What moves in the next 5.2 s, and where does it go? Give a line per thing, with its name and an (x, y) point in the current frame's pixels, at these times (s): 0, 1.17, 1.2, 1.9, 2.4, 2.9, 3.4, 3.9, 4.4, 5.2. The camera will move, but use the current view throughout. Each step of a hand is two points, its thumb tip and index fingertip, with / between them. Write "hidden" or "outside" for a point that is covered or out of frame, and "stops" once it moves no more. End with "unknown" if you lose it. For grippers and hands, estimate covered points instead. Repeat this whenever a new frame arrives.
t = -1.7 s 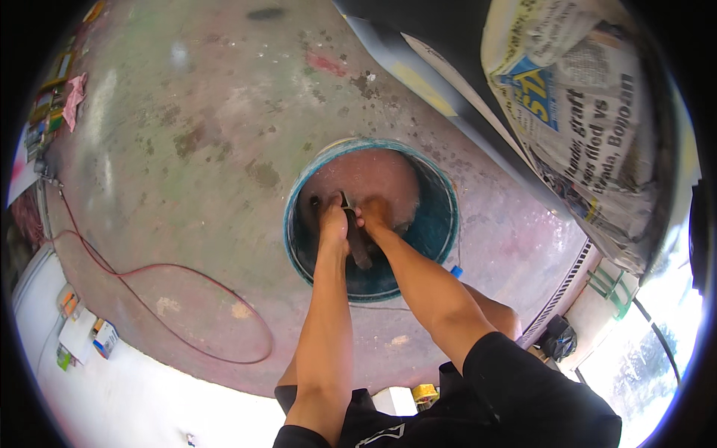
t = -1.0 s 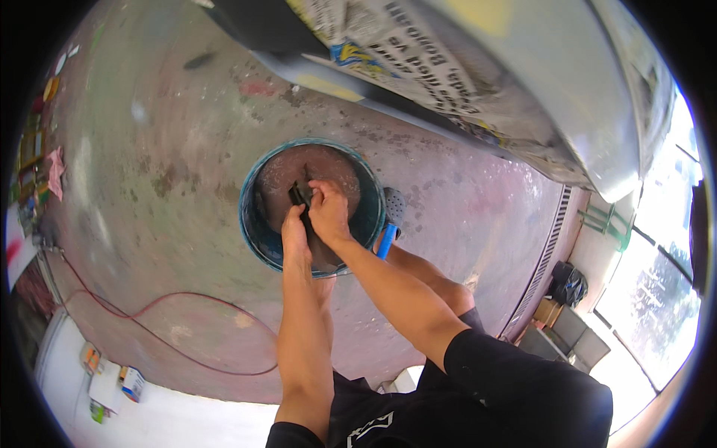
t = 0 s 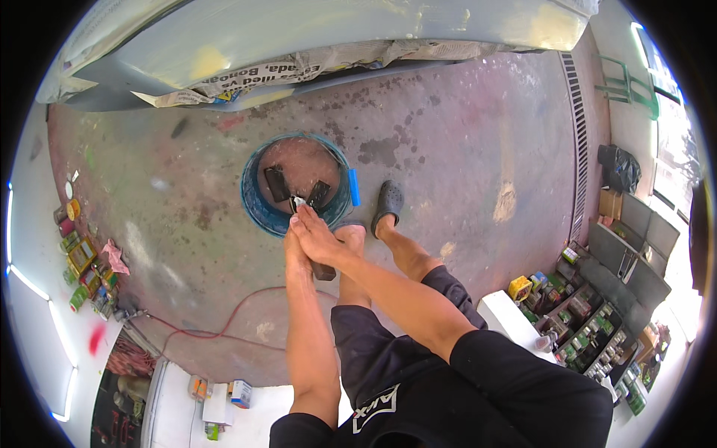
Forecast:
long black sanding block wrapped in sandpaper: (313, 240) (271, 277) (274, 275) (429, 256) (439, 255) (442, 256) (401, 259) (374, 156) (460, 82) (549, 16)
small black piece of sandpaper: hidden (280, 210) (293, 216) (459, 231) (461, 232) (470, 234) stops
left hand: (298, 216)/(308, 209) (255, 262)/(266, 250) (258, 261)/(269, 248) (433, 240)/(433, 236) (441, 239)/(443, 239) (445, 241)/(447, 240) (407, 240)/(398, 229) (389, 123)/(377, 88) (465, 83)/(454, 36) (533, 21)/(564, 28)
right hand: (296, 213)/(303, 204) (286, 209)/(295, 213) (297, 219)/(306, 221) (458, 232)/(455, 236) (461, 236)/(466, 235) (462, 239)/(458, 229) (421, 233)/(413, 219) (495, 69)/(503, 56) (547, 6)/(568, 20) (395, 166)/(406, 150)

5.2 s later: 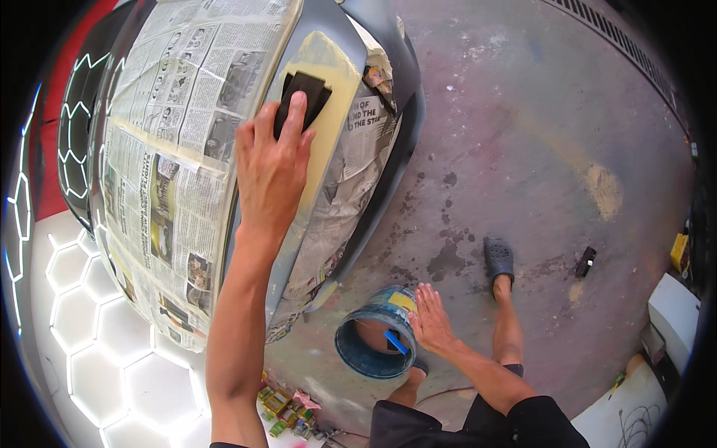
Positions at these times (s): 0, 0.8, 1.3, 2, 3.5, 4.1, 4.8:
long black sanding block wrapped in sandpaper: (285, 134) (302, 94) (317, 130) (319, 138) (278, 163) (250, 231) (261, 177)
left hand: (299, 152)/(302, 109) (321, 112)/(326, 70) (330, 134)/(337, 93) (330, 143)/(342, 100) (296, 174)/(282, 127) (269, 216)/(250, 179) (284, 159)/(267, 120)
right hand: (410, 316)/(418, 289) (413, 301)/(425, 281) unknown

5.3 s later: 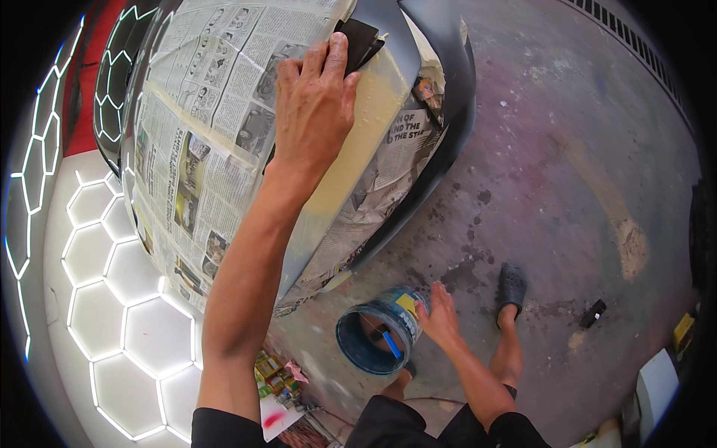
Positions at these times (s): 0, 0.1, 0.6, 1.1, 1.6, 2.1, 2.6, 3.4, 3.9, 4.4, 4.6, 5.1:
long black sanding block wrapped in sandpaper: (323, 90) (336, 129) (346, 86) (368, 135) (356, 77) (358, 106) (353, 131) (319, 192) (292, 240) (294, 183) (300, 182) (319, 158)
left hand: (348, 93)/(339, 47) (357, 126)/(348, 83) (377, 89)/(370, 48) (392, 115)/(387, 74) (382, 85)/(375, 43) (385, 94)/(383, 53) (371, 135)/(371, 92) (330, 205)/(330, 168) (309, 227)/(303, 195) (314, 168)/(305, 126) (314, 179)/(306, 139) (346, 129)/(343, 86)

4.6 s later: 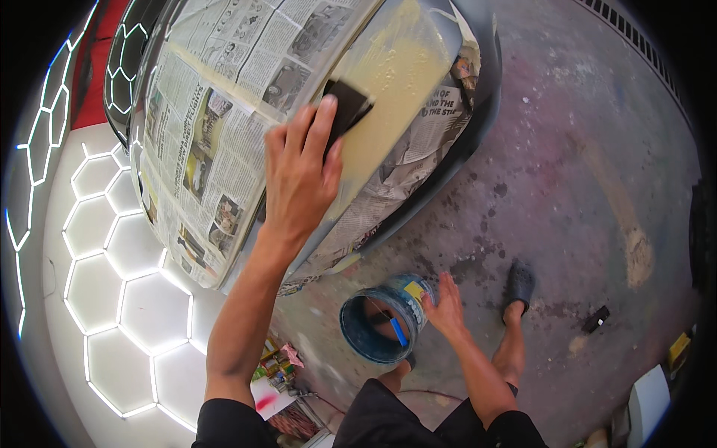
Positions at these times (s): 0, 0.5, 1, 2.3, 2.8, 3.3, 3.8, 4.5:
long black sanding block wrapped in sandpaper: (315, 148) (338, 123) (385, 76) (389, 107) (407, 79) (378, 123) (389, 143) (353, 189)
left hand: (329, 147)/(326, 101) (368, 97)/(370, 52) (405, 53)/(402, 7) (414, 69)/(401, 26) (419, 56)/(409, 9) (396, 114)/(385, 64) (399, 139)/(414, 90) (369, 179)/(391, 135)

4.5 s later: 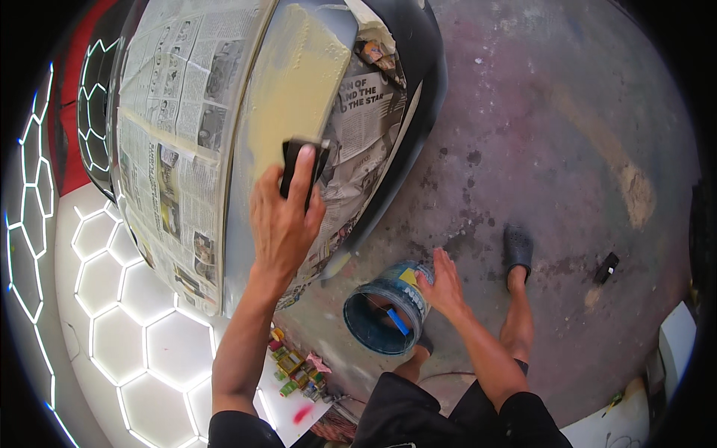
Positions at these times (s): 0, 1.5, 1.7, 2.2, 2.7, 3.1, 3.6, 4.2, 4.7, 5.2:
long black sanding block wrapped in sandpaper: (294, 199) (310, 148) (280, 183) (272, 152) (267, 125) (259, 110) (259, 135) (253, 155) (269, 120) (280, 151)
left hand: (311, 185)/(311, 141) (328, 138)/(313, 87) (303, 156)/(283, 112) (287, 131)/(262, 89) (287, 107)/(269, 61) (281, 94)/(274, 48) (276, 120)/(268, 75) (276, 126)/(264, 81) (283, 95)/(262, 49) (301, 132)/(276, 89)
right hand: (419, 273)/(437, 250) (419, 271)/(437, 246) (421, 270)/(439, 246) (415, 278)/(432, 253) (414, 278)/(431, 253) (411, 276)/(428, 251) (415, 274)/(433, 248) (417, 271)/(436, 245) (409, 275)/(428, 249) (411, 248)/(420, 224)

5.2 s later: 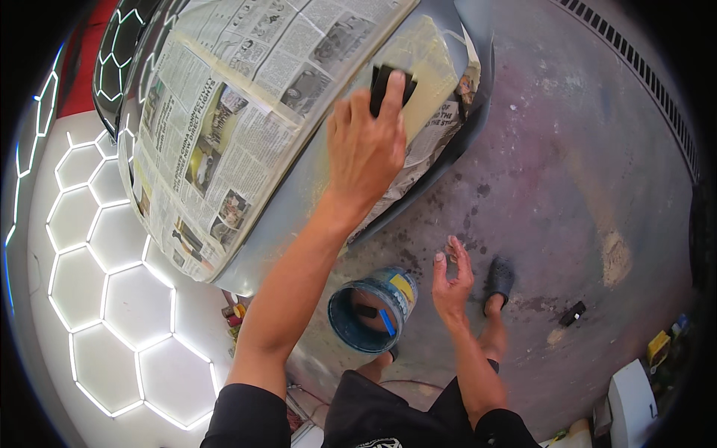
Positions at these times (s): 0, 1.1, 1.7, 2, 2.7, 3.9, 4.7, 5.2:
long black sanding block wrapped in sandpaper: (373, 137) (429, 114) (351, 172) (348, 192) (377, 171) (379, 171) (416, 139) (441, 127)
left hand: (395, 127)/(397, 81) (300, 349)/(300, 334) (290, 335)/(292, 321) (289, 336)/(291, 321) (278, 333)/(281, 319) (268, 325)/(273, 313) (278, 333)/(282, 320) (275, 337)/(277, 324)
right hand: (437, 256)/(449, 237) (408, 100)/(437, 80) (340, 159)/(363, 134) (348, 168)/(381, 151) (368, 149)/(410, 141) (378, 142)/(421, 128) (407, 117)/(450, 101) (438, 102)/(477, 87)

